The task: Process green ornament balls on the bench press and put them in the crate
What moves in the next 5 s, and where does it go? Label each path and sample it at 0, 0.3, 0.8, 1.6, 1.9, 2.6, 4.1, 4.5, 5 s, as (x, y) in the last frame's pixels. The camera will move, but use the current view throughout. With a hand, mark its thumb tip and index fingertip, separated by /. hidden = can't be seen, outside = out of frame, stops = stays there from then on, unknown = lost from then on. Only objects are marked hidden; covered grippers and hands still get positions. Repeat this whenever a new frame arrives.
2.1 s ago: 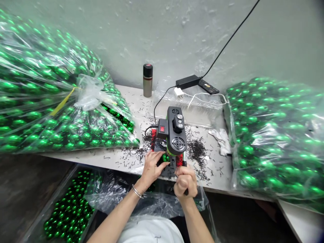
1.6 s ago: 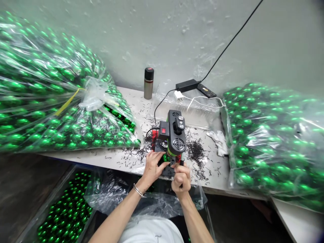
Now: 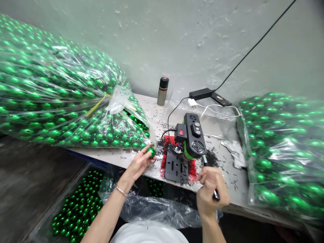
black press lever handle: (213, 188) (212, 189) (211, 190) (200, 189) (206, 191) (214, 187) (220, 186) (205, 191) (200, 189)
green ornament ball: (151, 152) (169, 163) (178, 163) (178, 164) (179, 164) hidden hidden hidden hidden
left hand: (152, 151)/(154, 144) (172, 165)/(170, 158) (180, 167)/(179, 159) (181, 168)/(179, 160) (182, 168)/(179, 159) (150, 133)/(150, 132) (178, 167)/(177, 159) stops
right hand: (208, 174)/(201, 186) (207, 175)/(200, 185) (206, 176)/(199, 186) (198, 187)/(190, 187) (206, 182)/(197, 188) (209, 172)/(203, 184) (212, 169)/(207, 181) (201, 182)/(195, 187) (198, 187)/(190, 187)

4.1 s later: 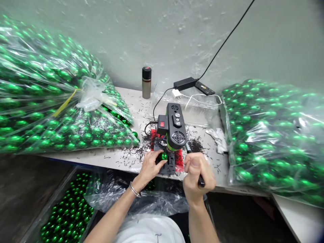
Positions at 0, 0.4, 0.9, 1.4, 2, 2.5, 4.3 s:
black press lever handle: (198, 175) (187, 180) (184, 179) (200, 172) (194, 176) (193, 177) (184, 178)
green ornament ball: (164, 157) (165, 156) (165, 156) (160, 162) hidden hidden hidden
green ornament ball: hidden hidden hidden hidden hidden (128, 130) (165, 156)
left hand: (165, 159)/(164, 152) (167, 159)/(165, 152) (167, 160)/(165, 153) (162, 168)/(159, 158) (138, 132)/(135, 135) (131, 129)/(131, 126) (168, 161)/(166, 152)
right hand: (191, 159)/(186, 172) (183, 172)/(178, 178) (181, 177)/(175, 178) (191, 159)/(187, 172) (189, 163)/(184, 176) (188, 164)/(184, 177) (181, 176)/(175, 178)

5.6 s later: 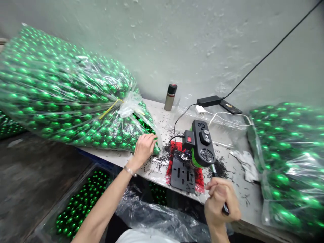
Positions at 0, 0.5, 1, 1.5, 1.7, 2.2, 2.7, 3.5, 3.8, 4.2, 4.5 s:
black press lever handle: (222, 198) (220, 201) (220, 201) (220, 200) (219, 201) (219, 202) (210, 200) (226, 200) (224, 201) (222, 200) (221, 200)
green ornament ball: hidden (155, 134) (150, 150) (170, 165) (180, 168) (183, 171) (185, 172) (184, 171) (165, 198) hidden hidden
left hand: (155, 140)/(157, 138) (156, 137)/(157, 133) (149, 148)/(151, 147) (172, 165)/(171, 163) (183, 173)/(180, 165) (184, 176)/(184, 167) (187, 176)/(185, 168) (185, 177)/(183, 168) (170, 187)/(166, 168) (155, 144)/(157, 141) (157, 144)/(154, 137)
right hand: (217, 185)/(210, 197) (215, 186)/(208, 197) (215, 186)/(208, 197) (213, 186)/(207, 196) (212, 187)/(207, 197) (212, 188)/(206, 196) (209, 195)/(199, 197) (220, 187)/(211, 196) (220, 184)/(212, 197) (217, 186)/(210, 197) (217, 187)/(209, 197)

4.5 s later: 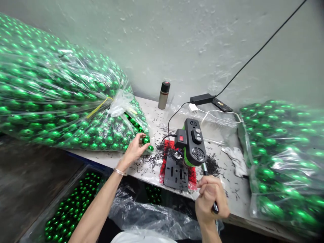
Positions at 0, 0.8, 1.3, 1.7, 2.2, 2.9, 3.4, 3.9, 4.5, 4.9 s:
black press lever handle: (212, 198) (212, 199) (211, 201) (202, 198) (212, 199) (212, 200) (212, 200) (211, 200) (211, 200) (202, 199)
green ornament ball: (145, 140) (173, 166) (178, 171) (179, 170) (178, 170) hidden hidden hidden hidden hidden
green ornament ball: (150, 148) (150, 148) (150, 148) (150, 148) (150, 148) (152, 148) (153, 151) (170, 168) (178, 168) (179, 168)
left hand: (151, 143)/(147, 136) (176, 171)/(173, 162) (182, 175)/(179, 165) (183, 175)/(180, 165) (182, 175)/(180, 165) (156, 147)/(153, 148) (153, 150)/(155, 149) (174, 170)/(172, 162) (180, 173)/(178, 165) (181, 173)/(179, 166)
right hand: (209, 185)/(201, 195) (209, 186)/(200, 195) (206, 188)/(199, 196) (200, 196)/(190, 195) (210, 187)/(202, 197) (207, 184)/(201, 196) (208, 185)/(200, 196) (206, 186)/(200, 195) (205, 188)/(199, 196) (200, 194)/(192, 196)

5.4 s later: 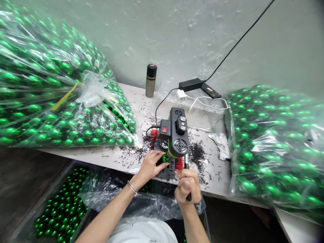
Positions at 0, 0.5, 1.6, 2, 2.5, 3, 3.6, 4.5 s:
black press lever handle: (188, 188) (185, 186) (197, 188) (196, 187) (194, 187) (193, 187) (196, 185) (201, 178)
green ornament ball: (166, 158) (166, 159) (146, 191) hidden hidden hidden hidden hidden
green ornament ball: hidden hidden hidden hidden (137, 128) (138, 149) (147, 165) (146, 185)
left hand: (168, 162)/(166, 155) (168, 163)/(166, 155) (145, 196)/(148, 182) (129, 138)/(133, 137) (138, 130)/(138, 128) (136, 148)/(139, 140) (150, 170)/(147, 155) (140, 192)/(133, 168)
right hand: (185, 183)/(178, 187) (184, 184)/(176, 185) (192, 173)/(185, 185) (191, 173)/(184, 185) (190, 174)/(183, 186) (189, 175)/(182, 185) (185, 177)/(192, 168) (143, 194)/(148, 177)

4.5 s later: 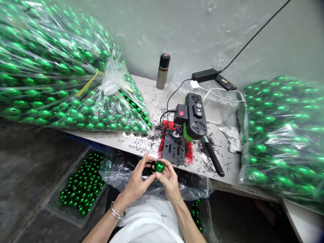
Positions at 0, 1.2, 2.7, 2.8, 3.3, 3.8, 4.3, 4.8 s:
green ornament ball: (159, 167) (169, 168) (173, 175) (172, 175) (170, 175) (166, 171) (163, 166) (159, 158)
left hand: (154, 173)/(148, 151) (151, 166)/(152, 157) (153, 167)/(155, 160) (153, 167)/(155, 160) (153, 167)/(156, 160) (161, 177)/(163, 164) (162, 171)/(164, 160) (160, 160)/(161, 156)
right hand: (157, 173)/(161, 161) (173, 164)/(163, 162) (175, 161)/(169, 179) (175, 162)/(169, 178) (173, 165)/(165, 177) unknown

